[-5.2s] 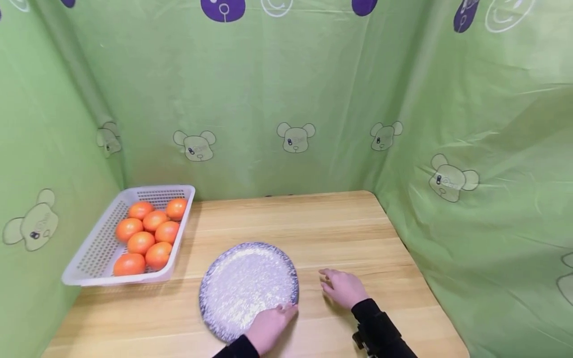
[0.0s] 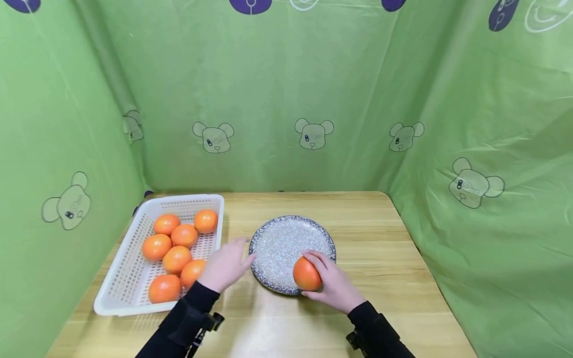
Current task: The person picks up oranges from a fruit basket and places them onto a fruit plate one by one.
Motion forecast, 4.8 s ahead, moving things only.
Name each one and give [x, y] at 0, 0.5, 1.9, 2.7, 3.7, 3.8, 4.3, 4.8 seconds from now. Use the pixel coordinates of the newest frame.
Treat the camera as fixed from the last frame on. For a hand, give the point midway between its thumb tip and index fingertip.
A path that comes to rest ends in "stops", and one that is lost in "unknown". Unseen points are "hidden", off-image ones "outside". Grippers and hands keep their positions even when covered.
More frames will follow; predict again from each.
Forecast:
orange: [308, 273] [330, 269] [309, 230] stops
orange: [194, 274] [194, 274] [194, 274] [198, 276] [222, 241] [241, 243] [285, 263] [310, 266]
left hand: [256, 246] [203, 245] [207, 251] [208, 268] [229, 242] [247, 244] [292, 256] [239, 246]
right hand: [305, 273] [326, 267] [311, 227] [329, 268] [315, 258] [306, 253] [282, 264] [305, 265]

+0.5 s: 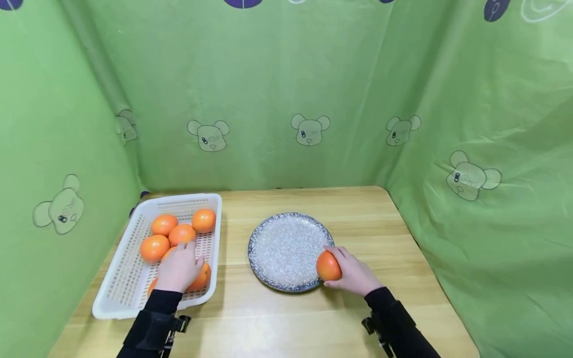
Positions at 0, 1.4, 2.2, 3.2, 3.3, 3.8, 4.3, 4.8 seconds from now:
orange: [329, 266] [308, 227] stops
orange: [198, 275] [198, 275] [197, 276] [221, 242] [240, 243] [284, 261] [309, 263] [321, 255]
left hand: [201, 245] [206, 251] [207, 268] [227, 242] [246, 244] [291, 254] [238, 246] [207, 251]
right hand: [326, 264] [309, 224] [329, 264] [314, 255] [305, 251] [281, 262] [304, 262] [318, 255]

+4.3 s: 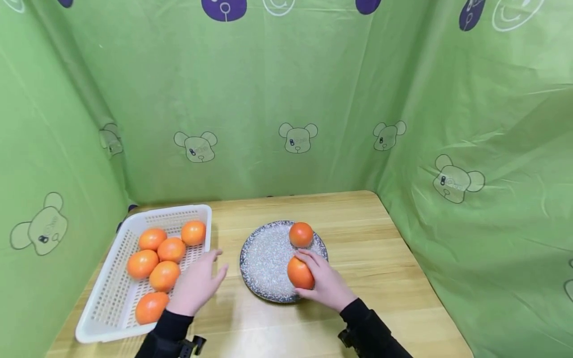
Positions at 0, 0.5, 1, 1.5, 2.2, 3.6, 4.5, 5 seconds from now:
orange: [301, 272] [313, 263] [313, 255] [313, 257] [315, 261] stops
orange: [165, 275] [165, 275] [165, 275] [165, 275] [165, 275] [172, 278] [278, 268] [288, 273]
left hand: [228, 257] [197, 265] [197, 267] [197, 267] [194, 268] [184, 275] [288, 256] [269, 257]
right hand: [296, 272] [310, 262] [309, 253] [312, 251] [318, 264] [320, 272] [275, 266] [282, 273]

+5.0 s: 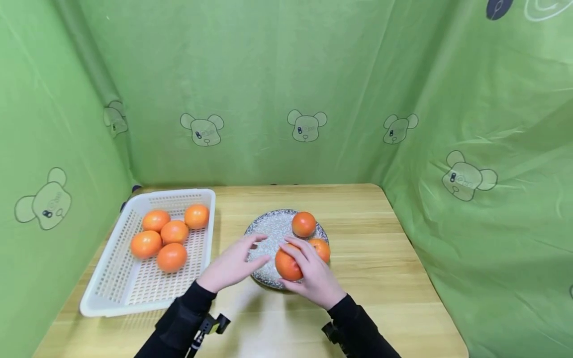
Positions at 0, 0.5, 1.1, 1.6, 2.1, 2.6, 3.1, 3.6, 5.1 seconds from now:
orange: [290, 263] [319, 261] [293, 229] [277, 221] [280, 221] stops
orange: [172, 258] [172, 258] [172, 258] [172, 258] [172, 258] [172, 258] [172, 258] [201, 259] hidden
left hand: [271, 246] [203, 244] [198, 244] [193, 248] [192, 246] [202, 246] [205, 247] [201, 255] unknown
right hand: [284, 262] [312, 260] [287, 230] [272, 221] [273, 220] [286, 205] [333, 218] [341, 239] [332, 238]

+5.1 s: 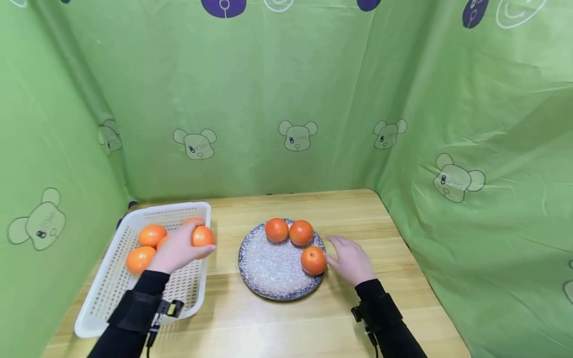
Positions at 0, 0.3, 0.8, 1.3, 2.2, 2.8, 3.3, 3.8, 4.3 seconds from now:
orange: hidden [251, 250] [276, 266] [292, 265] [295, 256] [283, 256] stops
right hand: [326, 245] [294, 248] [270, 269] [287, 267] [290, 256] [278, 255] [278, 254] [304, 244] [338, 249]

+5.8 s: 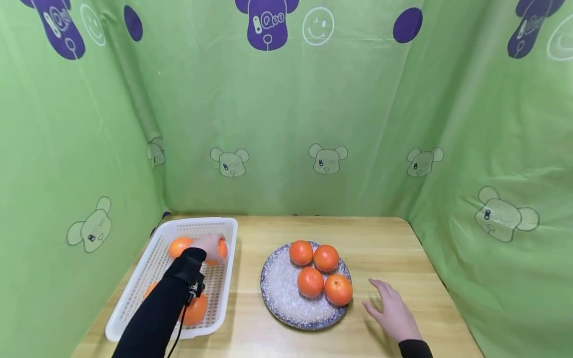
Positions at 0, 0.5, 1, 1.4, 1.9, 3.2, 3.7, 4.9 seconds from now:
orange: [217, 251] [256, 248] [298, 274] [303, 285] [331, 291] [315, 306] stops
left hand: [228, 251] [266, 245] [309, 266] [297, 267] [235, 256] [217, 259] stops
right hand: [369, 290] [333, 269] [295, 275] [297, 285] [325, 289] [307, 307] [307, 305] [362, 267]

